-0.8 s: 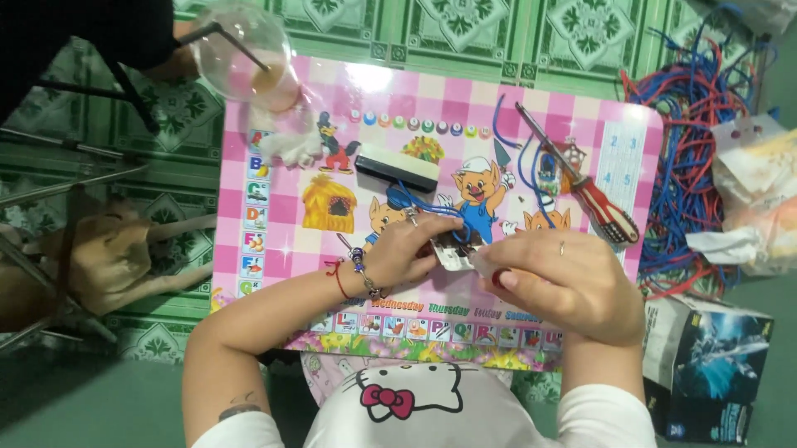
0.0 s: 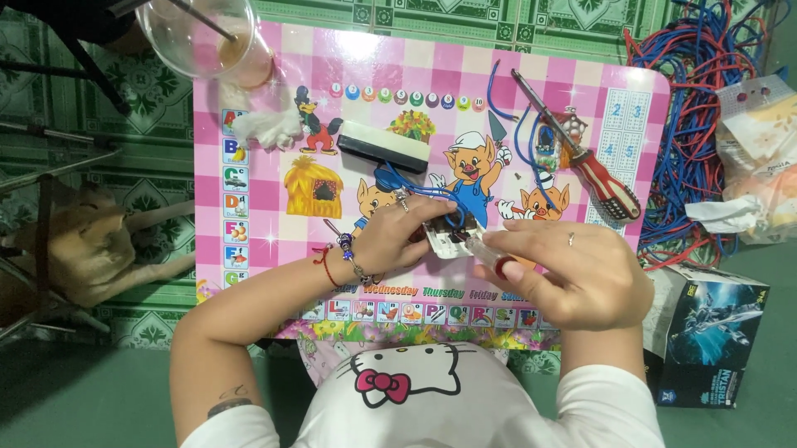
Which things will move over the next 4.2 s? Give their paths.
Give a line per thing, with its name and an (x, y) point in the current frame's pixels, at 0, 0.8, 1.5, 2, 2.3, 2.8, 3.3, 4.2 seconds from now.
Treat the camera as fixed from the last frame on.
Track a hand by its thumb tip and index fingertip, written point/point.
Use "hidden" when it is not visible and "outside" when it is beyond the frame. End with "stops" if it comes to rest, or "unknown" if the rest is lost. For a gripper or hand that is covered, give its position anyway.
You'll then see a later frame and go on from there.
small clear screwdriver with red cap: (492, 258) (491, 264) (481, 287) (479, 280) (483, 283) (474, 278) stops
right hand: (514, 268)/(498, 244) (486, 275)/(507, 272) (494, 297)/(498, 305) (487, 285)/(487, 296) (490, 289)/(493, 303) (474, 289)/(481, 297) (487, 293)/(501, 283) (491, 290)/(493, 291)

